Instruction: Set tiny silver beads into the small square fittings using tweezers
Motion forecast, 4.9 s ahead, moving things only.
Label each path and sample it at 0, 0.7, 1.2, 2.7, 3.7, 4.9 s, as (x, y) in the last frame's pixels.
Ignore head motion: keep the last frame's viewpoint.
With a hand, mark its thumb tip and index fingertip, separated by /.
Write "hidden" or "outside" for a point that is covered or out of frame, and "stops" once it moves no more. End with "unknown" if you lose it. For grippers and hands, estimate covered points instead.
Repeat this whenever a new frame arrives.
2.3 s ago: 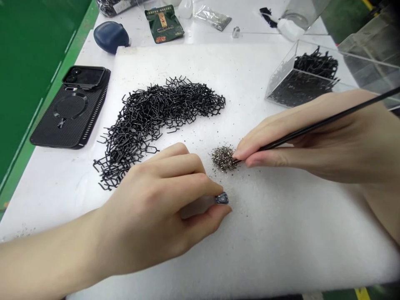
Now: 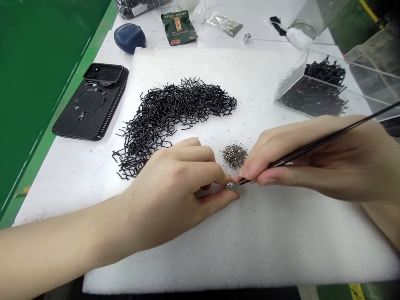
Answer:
black tweezers: (322, 141) (322, 133) (325, 125) (318, 127) (317, 129) (315, 135)
left hand: (250, 191)/(239, 182) (224, 187)/(216, 214) (225, 186)/(215, 205) (225, 181)/(220, 192) (225, 181)/(223, 191) (225, 183)/(228, 189)
right hand: (244, 187)/(249, 190) (244, 185)/(247, 188) (242, 178)/(248, 182) (245, 175)/(252, 180) (241, 176)/(248, 183) (245, 182)/(252, 191)

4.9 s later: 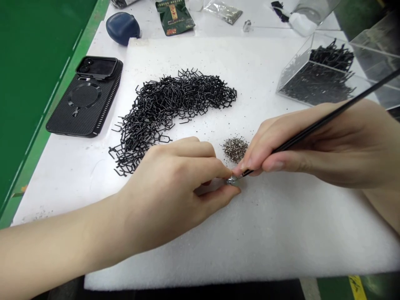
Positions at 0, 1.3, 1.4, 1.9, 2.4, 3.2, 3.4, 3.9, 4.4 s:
black tweezers: (323, 122) (369, 94) (372, 92) (368, 89) (361, 92) (364, 91) (364, 89) (360, 93) (360, 93)
right hand: (247, 175)/(254, 184) (257, 152)/(260, 145) (257, 149)/(260, 145) (260, 144)/(261, 146) (256, 145)/(259, 145) (260, 146)/(263, 148) (259, 143)/(262, 147) (258, 144)/(262, 150) (257, 146)/(260, 148)

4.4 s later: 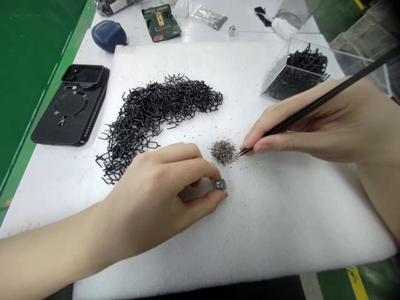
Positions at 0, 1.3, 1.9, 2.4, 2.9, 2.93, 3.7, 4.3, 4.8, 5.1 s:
black tweezers: (321, 100) (291, 130) (290, 133) (289, 132) (343, 142) (321, 138) (296, 162) stops
small square metal fitting: (220, 184) (221, 183) (221, 184) (221, 184) (218, 182) (219, 182) (221, 188) (214, 172) (211, 160) (211, 155)
small black forked piece: hidden hidden hidden hidden hidden hidden hidden (230, 86) (224, 105) (222, 97)
left hand: (210, 181)/(214, 187) (215, 184)/(217, 185) (216, 184)/(217, 186) (215, 183)/(217, 186) (208, 181)/(217, 181) (208, 181)/(218, 181) (213, 189)/(222, 191) (199, 182)/(226, 176) (210, 171)/(230, 157) (218, 170)/(231, 150)
right hand: (241, 149)/(244, 152) (229, 178)/(239, 189) (230, 179)/(237, 188) (230, 177)/(236, 186) (298, 128)/(281, 128) (298, 128)/(281, 128) (215, 112)/(211, 121) (224, 90)/(213, 80) (232, 100)/(216, 108) (235, 92)/(211, 96)

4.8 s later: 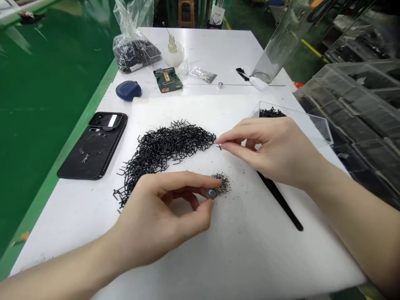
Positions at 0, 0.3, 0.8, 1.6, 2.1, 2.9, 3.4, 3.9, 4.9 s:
small square metal fitting: (212, 193) (212, 190) (202, 178) (202, 171) (202, 172) (204, 178) (205, 183) (204, 183) hidden
small black forked piece: (219, 146) (217, 141) (221, 159) (215, 168) (214, 170) (220, 178) (222, 182) (222, 180) (231, 150)
left hand: (211, 202)/(226, 192) (217, 201)/(226, 186) (224, 194)/(211, 174) (226, 184)/(206, 162) (225, 184)/(208, 163) (225, 194)/(206, 174) (230, 201)/(208, 180) (228, 204)/(207, 174) (224, 225)/(223, 236)
right hand: (225, 143)/(213, 148) (227, 138)/(210, 141) (222, 161)/(219, 164) (214, 176)/(224, 136) (216, 176)/(219, 135) (219, 180)/(226, 176) (219, 181)/(230, 182) (219, 181)/(228, 178) (225, 154)/(240, 139)

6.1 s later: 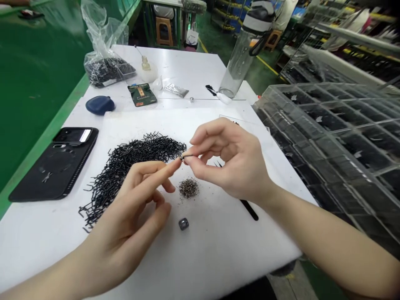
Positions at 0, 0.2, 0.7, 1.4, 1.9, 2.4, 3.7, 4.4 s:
black tweezers: (242, 201) (242, 201) (242, 201) (227, 132) (235, 166) (230, 167) (224, 184) (230, 170)
small square metal fitting: (183, 223) (183, 223) (183, 223) (186, 222) (186, 219) stops
small black forked piece: (184, 157) (216, 116) hidden hidden hidden hidden hidden hidden
left hand: (160, 196)/(178, 159) (165, 194)/(178, 160) (174, 209)/(191, 205) (193, 223)/(192, 218) (181, 214)/(176, 229) (180, 215)/(176, 230) (185, 210)/(182, 226) (178, 212)/(179, 224)
right hand: (186, 160)/(192, 147) (215, 120)/(216, 118) (245, 127)/(243, 133) (212, 165)/(200, 164) (205, 185)/(200, 192) (204, 186)/(201, 191) (198, 212)/(189, 225) (200, 191)/(198, 192)

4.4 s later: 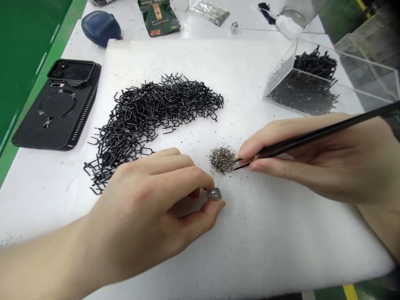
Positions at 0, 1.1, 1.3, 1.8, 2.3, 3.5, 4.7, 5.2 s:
black tweezers: (321, 134) (317, 134) (315, 135) (314, 138) (314, 140) (311, 144) (298, 164) (296, 163)
left hand: (206, 186)/(204, 201) (208, 187)/(208, 198) (209, 186)/(210, 196) (210, 187)/(207, 198) (231, 186)/(225, 185) (207, 189)/(205, 199) (216, 181)/(211, 194) (215, 184)/(211, 195)
right hand: (240, 164)/(240, 164) (242, 163)/(246, 161) (241, 162)/(243, 163) (241, 164)/(241, 162) (239, 162)/(241, 166) (237, 169)/(238, 166) (235, 191)/(235, 195) (235, 191)/(233, 192)

